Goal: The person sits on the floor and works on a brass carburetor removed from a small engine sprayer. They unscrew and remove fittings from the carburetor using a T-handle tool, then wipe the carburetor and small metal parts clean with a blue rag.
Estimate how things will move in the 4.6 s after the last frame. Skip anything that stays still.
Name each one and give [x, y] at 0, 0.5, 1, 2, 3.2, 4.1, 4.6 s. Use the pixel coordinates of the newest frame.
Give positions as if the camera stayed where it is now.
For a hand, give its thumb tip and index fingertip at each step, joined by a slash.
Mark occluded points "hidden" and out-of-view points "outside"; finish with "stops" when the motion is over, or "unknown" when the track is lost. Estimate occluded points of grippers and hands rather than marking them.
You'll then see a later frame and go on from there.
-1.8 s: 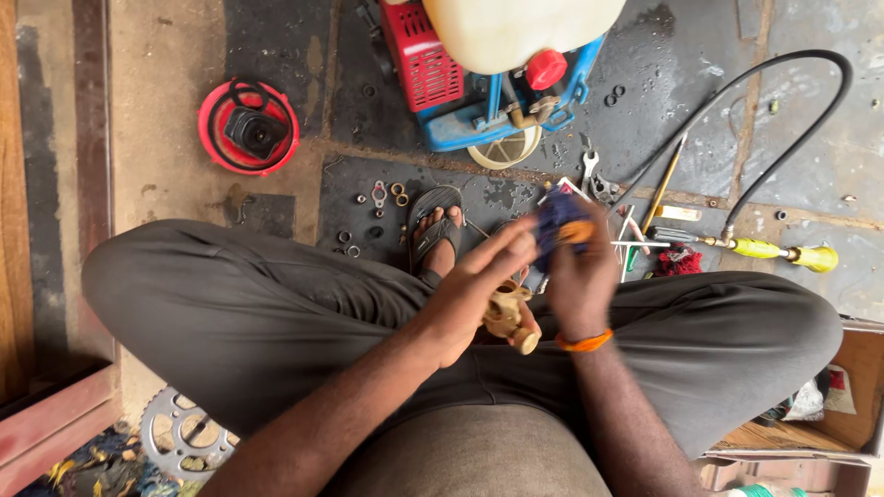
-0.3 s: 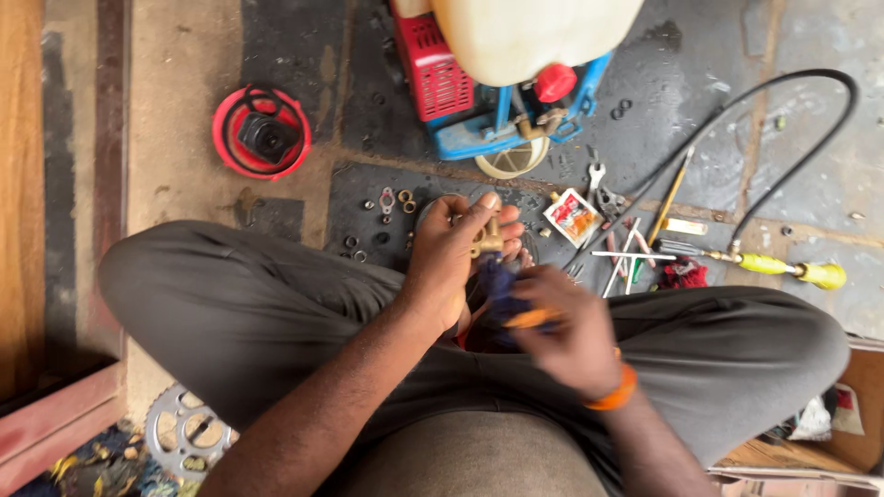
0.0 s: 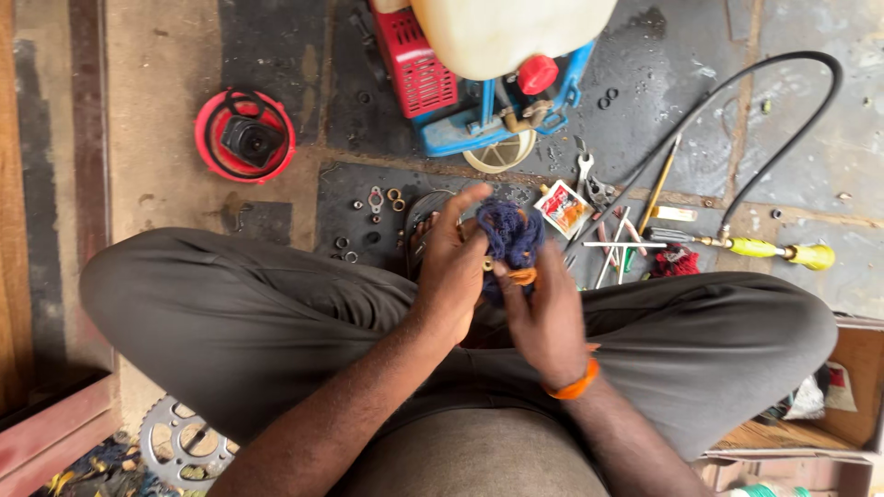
brass carburetor body: [488, 262] [530, 259] [459, 224] [474, 245] [493, 250] [480, 261] [474, 266]
blue and orange rag: [510, 242] [542, 227] [505, 262] [538, 272] [540, 276] [492, 233] [531, 225]
left hand: [496, 218]/[495, 190] [544, 258]/[529, 212] [447, 191]/[461, 172] [465, 204]/[487, 213] [462, 207]/[504, 208] [466, 203]/[480, 198] [485, 213]/[501, 229]
right hand: [503, 269]/[518, 246] [528, 250]/[510, 242] [504, 277]/[508, 244] [533, 281]/[543, 252] [519, 256]/[514, 241] [465, 283]/[475, 248] [521, 237]/[518, 232]

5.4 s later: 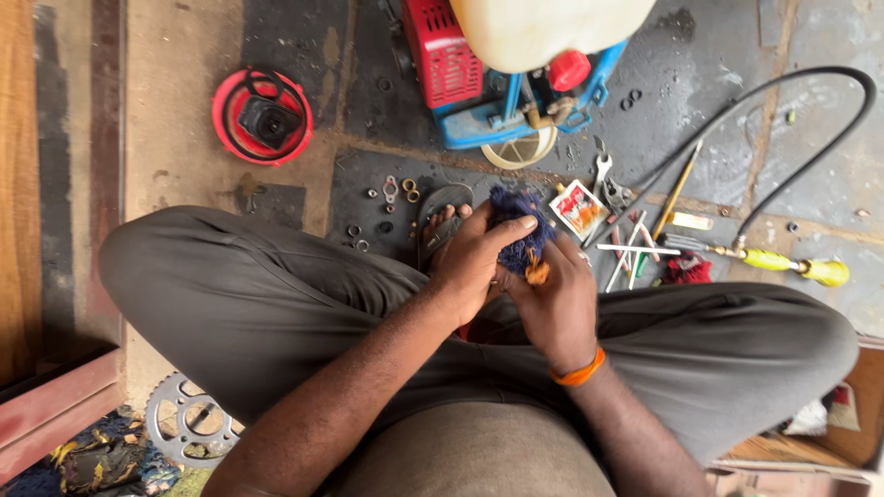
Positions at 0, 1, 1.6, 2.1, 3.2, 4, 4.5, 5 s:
brass carburetor body: hidden [487, 235] [490, 251] [457, 223] [507, 258] [501, 270] hidden hidden
blue and orange rag: [521, 232] [506, 280] [514, 213] [498, 273] [566, 258] [532, 287] [531, 279] [529, 267]
left hand: [524, 217]/[528, 208] [520, 225]/[512, 231] [505, 221]/[526, 179] [457, 193]/[467, 150] [494, 204]/[530, 226] [515, 211]/[531, 224] [529, 213]/[529, 199] [531, 218]/[522, 213]
right hand: [496, 273]/[527, 256] [501, 291]/[506, 238] [524, 239]/[527, 205] [508, 267]/[515, 265] [608, 237]/[567, 232] [517, 289]/[520, 243] [531, 256]/[533, 247] [528, 252]/[530, 244]

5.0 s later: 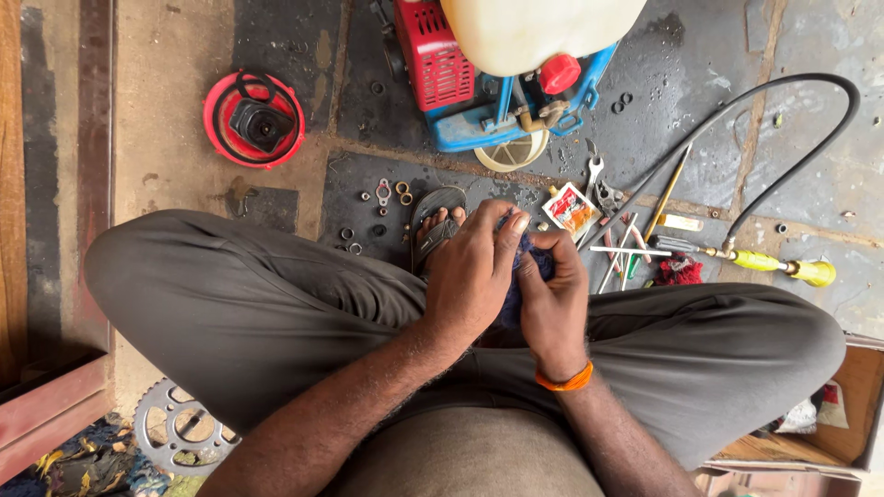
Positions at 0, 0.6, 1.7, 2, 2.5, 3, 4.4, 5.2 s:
blue and orange rag: [522, 269] [494, 270] [490, 276] [520, 283] [510, 263] [505, 294] [489, 300] [538, 268]
left hand: [524, 220]/[514, 215] [485, 195]/[460, 161] [474, 195]/[452, 153] [481, 189]/[466, 148] [497, 213]/[485, 173] [472, 188]/[459, 149] [482, 201]/[503, 196] [478, 208]/[502, 226]
right hand: [521, 254]/[523, 246] [497, 296]/[496, 277] [503, 298]/[486, 275] [523, 271]/[530, 243] [502, 241]/[512, 228] [510, 282]/[509, 264] [490, 267]/[486, 242] [575, 233]/[544, 226]

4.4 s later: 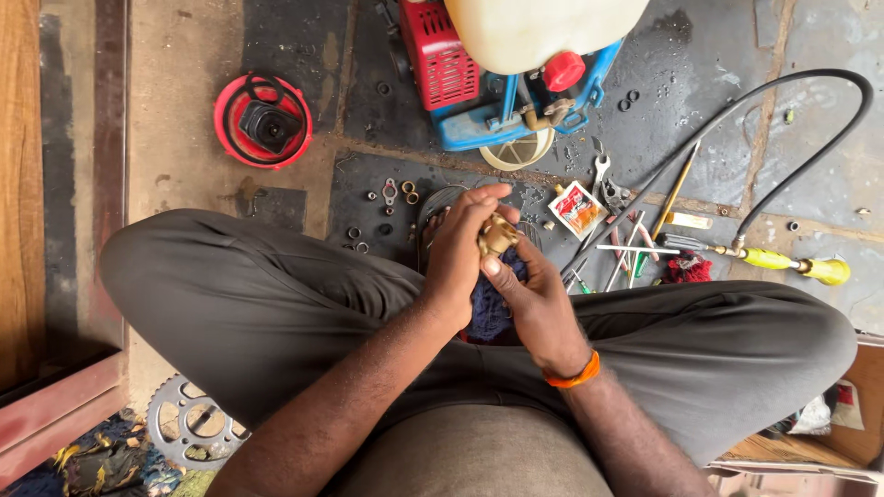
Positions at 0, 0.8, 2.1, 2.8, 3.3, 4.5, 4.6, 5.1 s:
brass carburetor body: [497, 236] [491, 238] [486, 242] [394, 140] [373, 172] [361, 169] stops
blue and orange rag: [495, 297] [543, 264] [636, 252] [675, 239] [634, 223] [617, 225] [613, 226] [595, 225]
small silver flange plate: [389, 191] [389, 191] [389, 191] [389, 191] [389, 191] hidden hidden [486, 173]
left hand: [486, 199]/[508, 193] [483, 206]/[507, 223] [476, 211]/[503, 223] [412, 150]/[383, 128] [374, 177]/[351, 151] [385, 186]/[378, 179] [385, 190]/[377, 184] [489, 175]/[477, 185]
right hand: [495, 264]/[491, 240] [579, 229]/[549, 222] [682, 210]/[637, 217] [724, 210]/[674, 213] [674, 191]/[637, 194] [649, 192]/[624, 192] [646, 193]/[622, 191] [630, 187]/[594, 187]

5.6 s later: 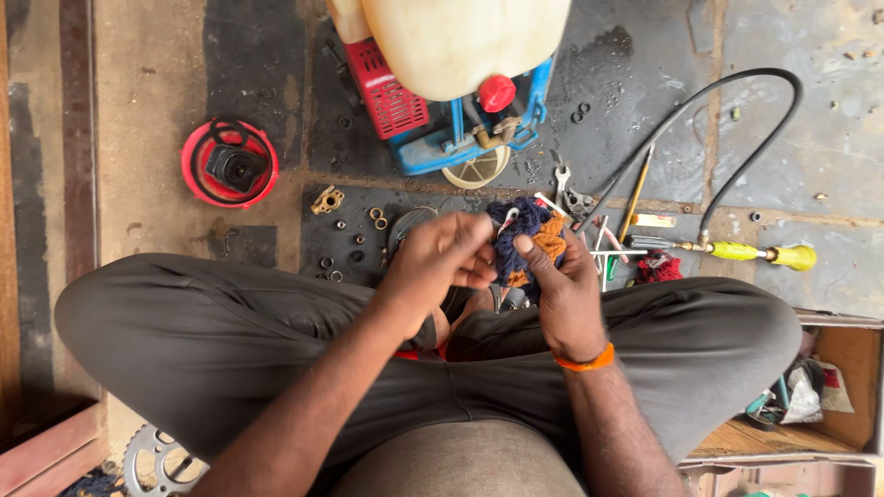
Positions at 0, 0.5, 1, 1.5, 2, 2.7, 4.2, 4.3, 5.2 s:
blue and orange rag: [526, 240] [507, 252] [524, 243] [527, 238] [505, 266] [596, 237] [530, 237] [533, 237] [555, 266]
small silver flange plate: [507, 221] [497, 233] [507, 215] [497, 219] [487, 219] [472, 219] hidden hidden [506, 260]
left hand: [482, 228]/[491, 244] [492, 243]/[490, 255] [500, 244]/[498, 243] [495, 239]/[494, 246] [467, 234]/[476, 247] [462, 229]/[469, 227] [498, 250]/[492, 254] [507, 258]/[501, 261] [500, 262]/[496, 267]
right hand: [521, 242]/[515, 228] [496, 265]/[491, 244] [531, 249]/[514, 239] [512, 253]/[517, 231] [496, 283]/[493, 271] [621, 235]/[597, 214] [532, 241]/[519, 225] [515, 245]/[512, 235] [536, 267]/[533, 255]

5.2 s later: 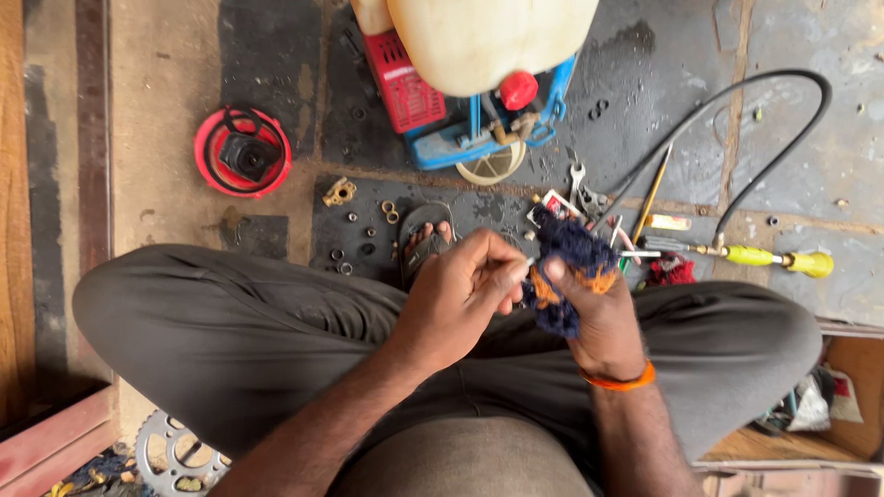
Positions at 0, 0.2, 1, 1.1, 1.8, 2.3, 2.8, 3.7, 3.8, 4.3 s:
blue and orange rag: [572, 269] [610, 248] [485, 284] [520, 288] [583, 228] [505, 209] [486, 246] [591, 262] [608, 260] [554, 272]
small silver flange plate: [528, 265] [526, 242] [463, 227] [452, 220] [541, 244] hidden hidden [546, 260] [532, 255] hidden
left hand: [519, 265]/[514, 270] [509, 241]/[508, 247] [458, 191]/[498, 198] [441, 180]/[485, 188] [551, 256]/[566, 247] [501, 221]/[520, 216] [461, 203]/[490, 233] [535, 272]/[554, 267] [523, 266]/[543, 257] [503, 240]/[526, 257]
right hand: [552, 270]/[550, 257] [626, 228]/[599, 227] [506, 318]/[502, 279] [524, 309]/[530, 259] [572, 237]/[574, 224] [493, 279]/[494, 233] [485, 285]/[481, 262] [614, 229]/[594, 240] [647, 227]/[621, 229] [529, 261]/[547, 254]

